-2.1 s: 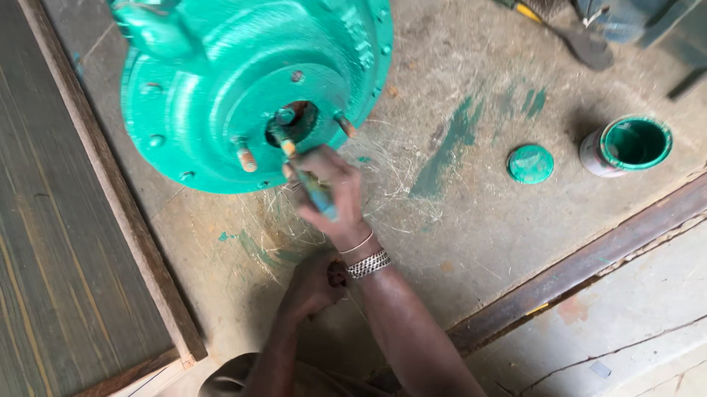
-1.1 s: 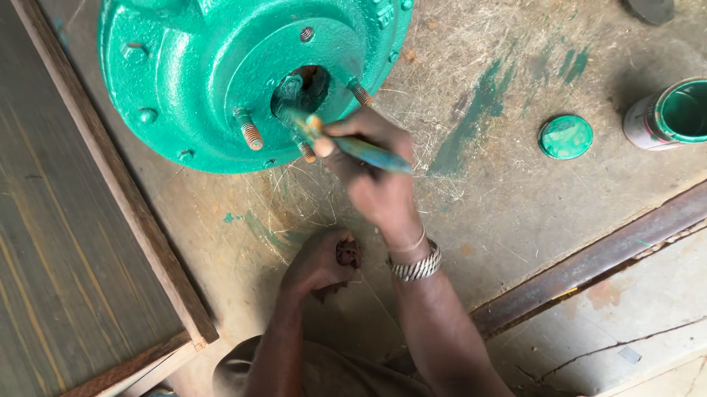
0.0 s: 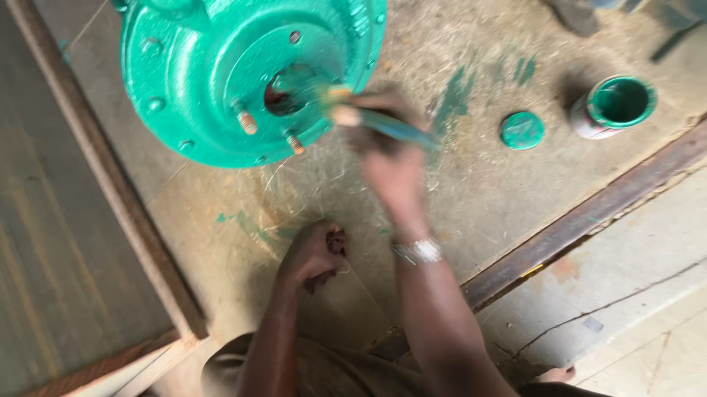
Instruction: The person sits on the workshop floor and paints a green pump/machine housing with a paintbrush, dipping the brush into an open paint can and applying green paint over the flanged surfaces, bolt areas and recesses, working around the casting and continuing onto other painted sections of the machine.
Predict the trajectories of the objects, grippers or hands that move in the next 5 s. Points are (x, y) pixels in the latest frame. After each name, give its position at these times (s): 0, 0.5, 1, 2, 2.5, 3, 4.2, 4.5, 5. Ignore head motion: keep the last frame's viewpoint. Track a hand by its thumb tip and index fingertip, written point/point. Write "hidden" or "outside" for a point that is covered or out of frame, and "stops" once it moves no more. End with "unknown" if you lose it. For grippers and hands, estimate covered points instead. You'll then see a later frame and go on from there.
paintbrush with green-stained handle: (359, 115) outside outside (678, 103) (672, 105) (669, 103) (384, 144) (312, 129) (292, 142)
left hand: (340, 262)/(337, 246) (342, 257)/(343, 248) (343, 258)/(344, 247) (344, 257)/(345, 243) (344, 258)/(343, 237) (344, 258)/(344, 235) (345, 246)/(341, 233) (348, 248)/(340, 233) (353, 245)/(343, 244)
right hand: (350, 113)/(364, 108) outside outside outside/(679, 97) outside/(664, 107) outside/(682, 117) (383, 158)/(393, 148) (315, 135)/(310, 120) (296, 157)/(281, 142)

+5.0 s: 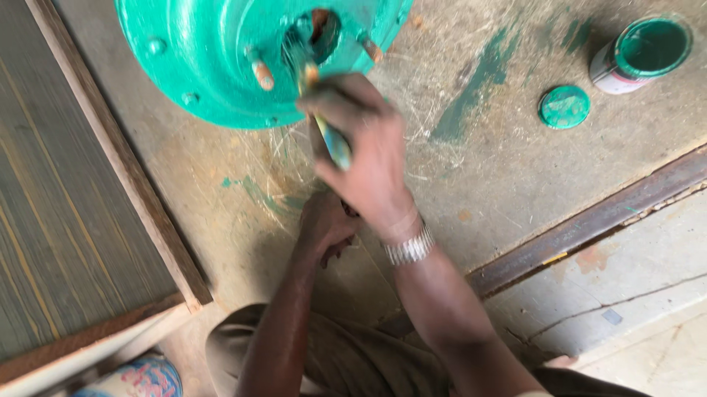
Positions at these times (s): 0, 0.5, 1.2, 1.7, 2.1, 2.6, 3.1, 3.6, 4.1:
paintbrush with green-stained handle: (316, 99) (385, 90) (317, 113) (312, 105) (362, 97) (379, 83) (373, 74) (357, 53) outside
crumpled dark maroon rag: (348, 212) (351, 206) (337, 246) (347, 209) (350, 205) (347, 206) (347, 207) (358, 201) (390, 194)
left hand: (365, 217)/(354, 216) (358, 219)/(350, 208) (365, 214)/(357, 215) (370, 211)/(356, 207) (362, 216)/(352, 203) (357, 217)/(351, 203) (360, 219)/(352, 205) (365, 208)/(363, 200) (387, 201)/(379, 199)
right hand: (318, 117)/(304, 99) (356, 99)/(354, 87) (329, 144)/(306, 112) (323, 149)/(301, 113) (351, 118)/(344, 103) (361, 91)/(369, 82) (360, 85)/(355, 71) (357, 59)/(352, 43) (330, 1)/outside

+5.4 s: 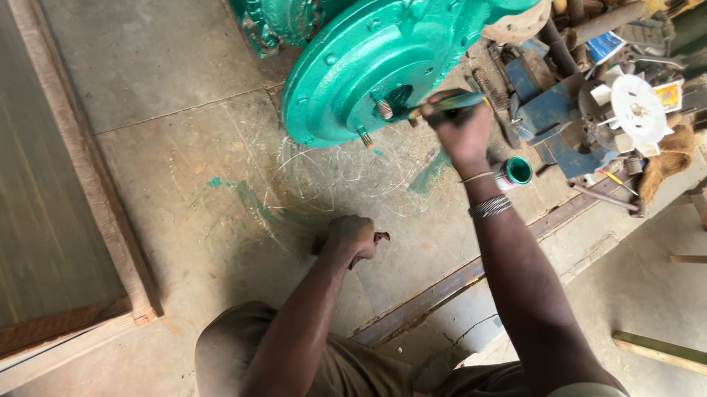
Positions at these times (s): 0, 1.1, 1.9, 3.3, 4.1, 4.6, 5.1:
paintbrush with green-stained handle: (429, 108) (392, 148) (388, 132) (357, 122) (391, 126) (362, 129) (394, 142)
crumpled dark maroon rag: (378, 239) (365, 237) (370, 236) (326, 271) (330, 239) (333, 237) (336, 234)
left hand: (372, 244)/(363, 242) (358, 244)/(350, 239) (365, 242)/(357, 237) (350, 244)/(343, 243) (341, 246)/(330, 238) (347, 243)/(333, 239) (350, 242)/(339, 240)
right hand: (424, 102)/(429, 96) (377, 187)/(390, 139) (387, 145)/(380, 149) (353, 137)/(356, 126) (387, 131)/(393, 110) (364, 137)/(357, 122) (388, 167)/(395, 143)

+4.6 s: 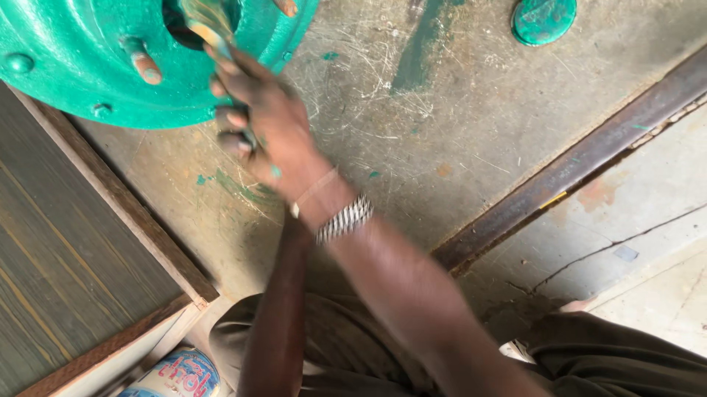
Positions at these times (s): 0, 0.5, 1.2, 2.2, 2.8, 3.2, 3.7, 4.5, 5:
paintbrush with green-stained handle: (226, 57) (293, 36) (223, 59) (259, 88) (233, 37) (255, 17) (269, 1) (273, 36) (261, 47)
crumpled dark maroon rag: (330, 182) (328, 181) (329, 225) (329, 226) (336, 174) (349, 165) (356, 163) (362, 162) (364, 163)
left hand: (348, 183)/(333, 184) (349, 183)/(337, 184) (350, 181)/(338, 186) (347, 177)/(330, 163) (350, 176)/(340, 179) (360, 167)/(347, 167) (361, 170)/(351, 161) (364, 171)/(357, 165) (366, 170)/(360, 163)
right hand: (232, 69)/(218, 49) (312, 80)/(294, 37) (270, 76)/(243, 22) (278, 80)/(251, 84) (239, 114)/(236, 23) (236, 4)/(247, 10) outside (298, 14)/(281, 13) (263, 64)/(238, 45)

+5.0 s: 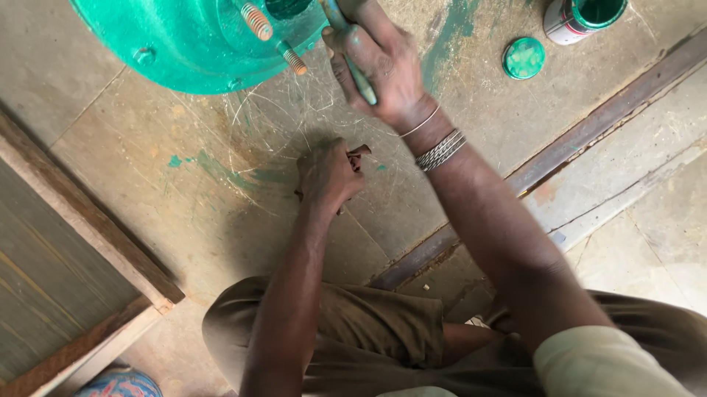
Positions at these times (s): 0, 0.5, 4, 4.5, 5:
paintbrush with green-stained handle: (342, 33) hidden hidden (320, 37) (251, 14)
crumpled dark maroon rag: (355, 160) (357, 155) (329, 178) stops
left hand: (356, 166)/(350, 160) (357, 163)/(348, 154) (353, 180)/(332, 172) (348, 183)/(327, 182) (338, 184)/(330, 181)
right hand: (333, 49)/(327, 27) outside/(333, 7) unknown

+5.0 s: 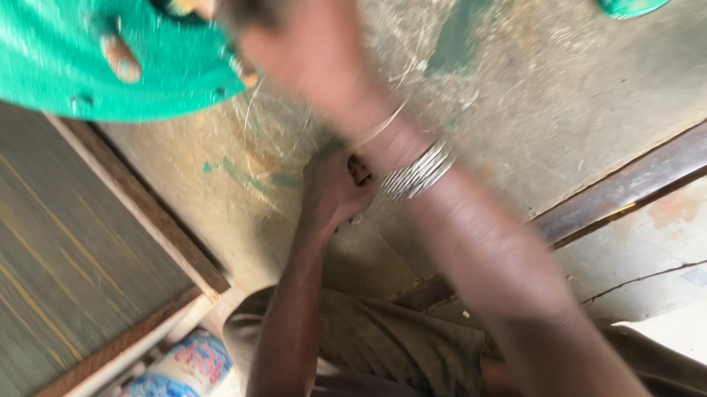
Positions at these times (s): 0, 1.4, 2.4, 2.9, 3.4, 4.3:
paintbrush with green-stained handle: (204, 7) (429, 4) (322, 104) (336, 3) (280, 73) (348, 66)
crumpled dark maroon rag: (358, 171) (357, 168) (349, 216) hidden hidden (348, 164)
left hand: (370, 179)/(360, 175) (367, 169)/(354, 160) (378, 177)/(361, 155) (378, 173)/(362, 166) (370, 166)/(361, 145) (372, 159)/(357, 140)
right hand: (229, 3)/outside outside (319, 119)/(336, 124) (382, 32)/(380, 21) (319, 94)/(334, 98) (340, 82)/(357, 93)

